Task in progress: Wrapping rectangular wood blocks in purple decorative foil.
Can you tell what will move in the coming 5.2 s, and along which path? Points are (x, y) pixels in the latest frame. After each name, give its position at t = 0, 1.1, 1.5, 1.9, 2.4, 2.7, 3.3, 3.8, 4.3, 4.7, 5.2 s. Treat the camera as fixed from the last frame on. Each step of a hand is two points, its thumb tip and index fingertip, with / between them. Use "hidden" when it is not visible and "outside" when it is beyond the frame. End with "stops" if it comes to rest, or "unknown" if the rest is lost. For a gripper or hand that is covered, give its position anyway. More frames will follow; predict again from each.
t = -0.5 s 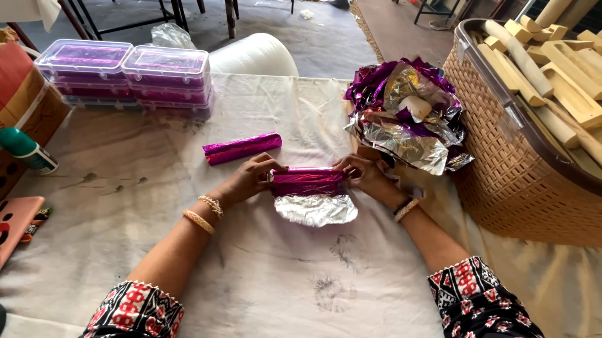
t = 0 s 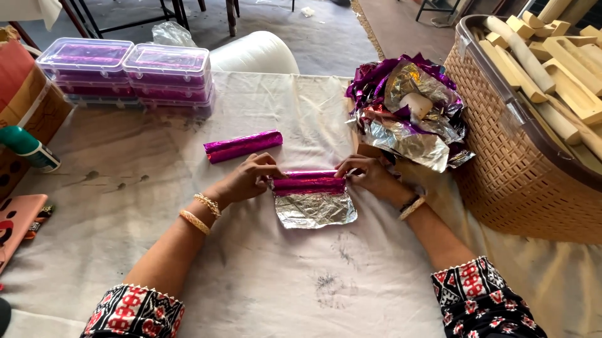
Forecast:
block wrapped in purple foil: (309, 183) (304, 182) (307, 183) (310, 178) (310, 177) (309, 178) (310, 180) (312, 180) (312, 182) (309, 180) (272, 158)
left hand: (263, 182)/(280, 178) (293, 197)/(288, 180) (295, 198)/(289, 182) (290, 188)/(280, 181) (278, 170)/(273, 161) (278, 167)/(281, 158) (280, 174)/(283, 174) (301, 187)/(305, 173) (305, 189)/(303, 175) (295, 189)/(300, 173) (262, 169)/(256, 149)
right hand: (346, 181)/(339, 178) (326, 199)/(330, 191) (334, 213)/(331, 200) (325, 159)/(328, 153) (323, 164)/(327, 154) (322, 165)/(324, 157) (322, 170)/(324, 163) (324, 169)/(323, 165) (325, 169)/(322, 162) (327, 191)/(324, 172) (289, 166)/(289, 148)

